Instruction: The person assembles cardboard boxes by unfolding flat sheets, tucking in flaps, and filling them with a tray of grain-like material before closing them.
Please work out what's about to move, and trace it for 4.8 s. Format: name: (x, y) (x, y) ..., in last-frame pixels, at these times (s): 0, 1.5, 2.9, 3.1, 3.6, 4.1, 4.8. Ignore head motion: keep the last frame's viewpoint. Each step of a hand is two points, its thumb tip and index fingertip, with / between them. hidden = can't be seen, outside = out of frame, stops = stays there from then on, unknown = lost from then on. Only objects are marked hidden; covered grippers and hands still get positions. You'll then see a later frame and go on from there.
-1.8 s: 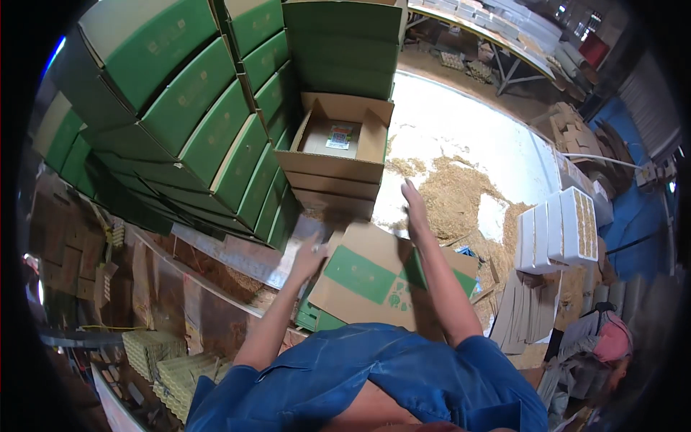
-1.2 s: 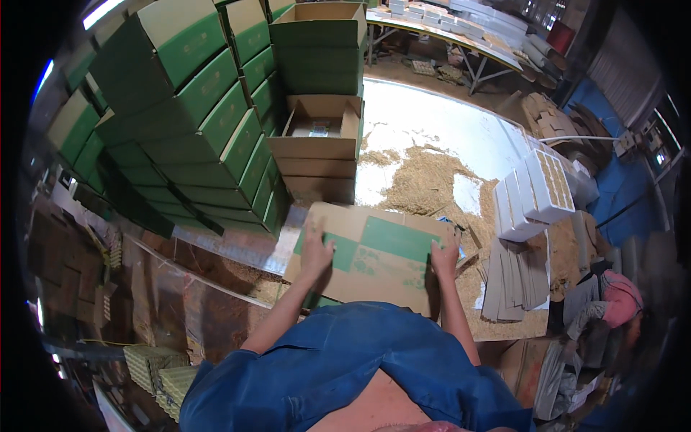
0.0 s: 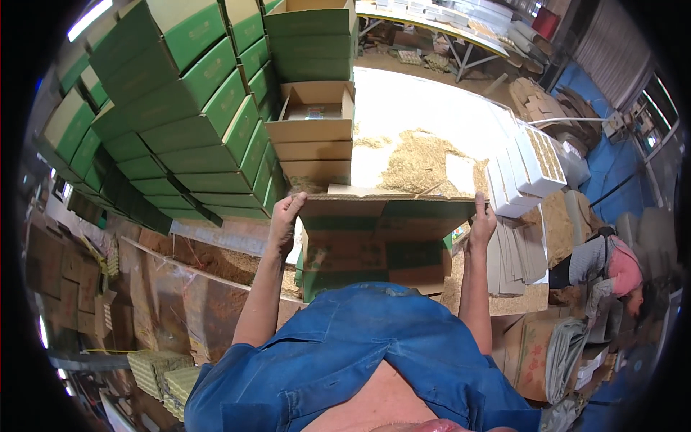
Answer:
green and brown cardboard box: (387, 214) (368, 216) (349, 224) (355, 229) (369, 195) (378, 232) (375, 236)
left hand: (303, 195)/(306, 206) (330, 172)/(342, 152) (338, 261)/(350, 227) (319, 279)/(348, 233) (307, 194)/(311, 180) (323, 219)/(335, 223) (344, 221)/(340, 213)
right hand: (476, 196)/(474, 196) (430, 211)/(422, 189) (377, 208)/(391, 193) (398, 208)/(396, 199) (416, 177)/(421, 139) (416, 188)/(428, 201) (550, 173)/(549, 188)

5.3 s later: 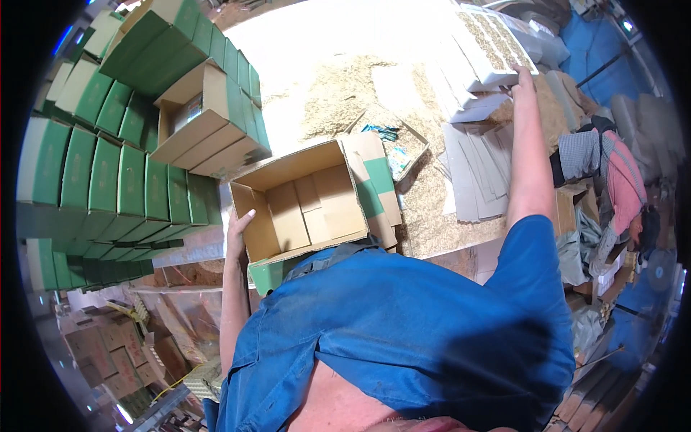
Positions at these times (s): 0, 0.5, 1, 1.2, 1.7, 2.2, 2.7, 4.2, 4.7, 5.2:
green and brown cardboard box: (299, 205) (311, 197) (274, 217) (296, 238) (301, 202) stops
white foam tray of grain husks: (494, 43) (489, 97) (312, 195) (302, 194) (302, 204) (310, 199) (311, 205) (311, 205) hidden hidden
cardboard liner sheet: (497, 162) (497, 162) (497, 162) (497, 162) (497, 162) (497, 162) (512, 152) (433, 122) (292, 204) (317, 198)
left hand: (252, 212)/(252, 198) (258, 205)/(256, 187) (251, 195)/(263, 183) (247, 196)/(262, 184) (270, 208)/(248, 170) (291, 246)/(303, 201) (293, 243)/(319, 203) (300, 236)/(310, 202) (259, 246)/(258, 228) (310, 224)/(306, 189)
right hand: (511, 63)/(511, 69) (521, 131)/(513, 124) (370, 174)/(366, 164) (347, 167)/(346, 158) (356, 175)/(351, 145) (408, 152)/(408, 136) (504, 162)/(522, 157) (482, 94)/(479, 82) (288, 156)/(286, 154) (313, 122)/(300, 121)

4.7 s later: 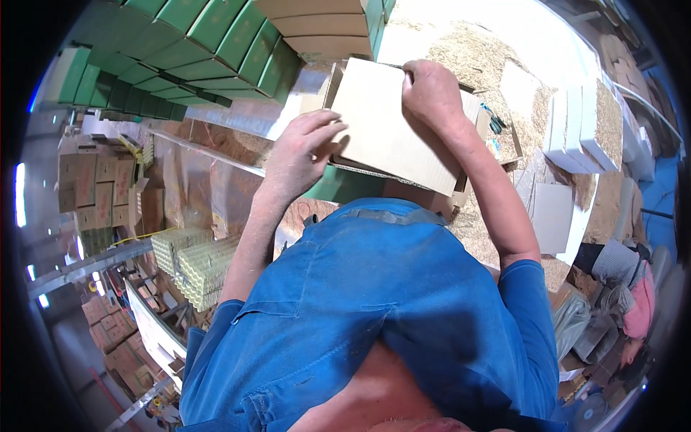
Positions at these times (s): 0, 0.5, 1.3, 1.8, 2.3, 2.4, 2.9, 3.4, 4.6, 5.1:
green and brown cardboard box: (391, 135) (391, 135) (391, 135) (391, 135) (391, 135) (391, 135) (391, 135) (396, 130) (423, 102) outside
cardboard liner sheet: (394, 124) (416, 135) (404, 136) (404, 136) (404, 136) (404, 136) (404, 136) (394, 136) (443, 110) (379, 23)
small colorful label card: hidden hidden (498, 154) (498, 154) (492, 152) (496, 148) (522, 136) (394, 156) (401, 107) hidden
small cardboard scrap: hidden hidden (460, 218) (559, 169) hidden hidden hidden hidden hidden hidden
left hand: (331, 143)/(344, 125) (394, 154)/(413, 120) (400, 165)/(430, 139) (373, 153)/(392, 123) (367, 160)/(383, 129) (368, 159)/(384, 129) (371, 148)/(386, 122) (336, 115)/(328, 91) (331, 92)/(319, 56) outside/(276, 0)
right hand: (413, 79)/(409, 77) (463, 67)/(453, 57) (452, 237)/(465, 213) (560, 174)/(570, 170) (495, 151)/(495, 148) (498, 149)/(496, 145) (521, 149)/(519, 146) (449, 112)/(450, 105) (471, 125)/(460, 121) outside

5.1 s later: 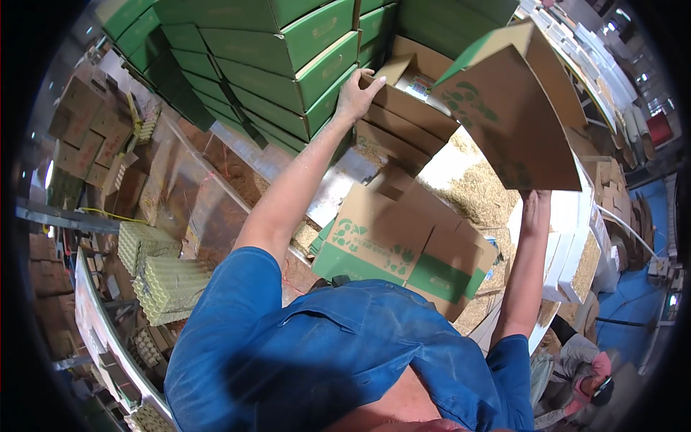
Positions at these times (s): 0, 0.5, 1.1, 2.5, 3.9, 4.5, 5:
green and brown cardboard box: (510, 108) (427, 75) (416, 74) (422, 61) stops
green and brown cardboard box: (399, 248) (399, 248) (399, 248) (438, 242) (432, 246) (435, 242) (444, 241)
cardboard liner sheet: (456, 154) (428, 64) (427, 74) (434, 64) stops
left hand: (384, 81)/(371, 73) (372, 82)/(368, 76) (363, 84)/(363, 83) (334, 176)/(337, 167) (378, 184)/(406, 147) (400, 230)/(430, 178) (399, 266)/(434, 223)
right hand: (539, 149)/(529, 141) (467, 87)/(459, 92) (453, 98)/(441, 104) (510, 272)/(521, 259) (479, 258)/(493, 231) (464, 230)/(471, 226) (471, 239)/(474, 234)

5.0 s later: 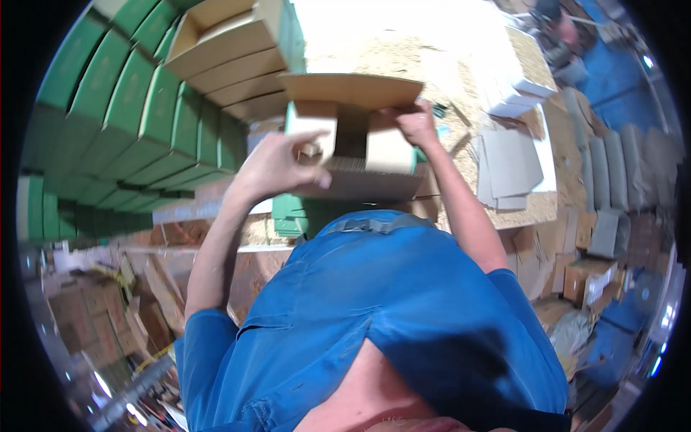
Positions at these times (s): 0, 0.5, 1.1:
green and brown cardboard box: (351, 135) (342, 153) (338, 148)
left hand: (325, 187)/(325, 129) (324, 150)/(268, 103) (307, 146)/(300, 114)
right hand: (385, 113)/(384, 108) (390, 105)/(380, 97) (398, 186)/(402, 142)

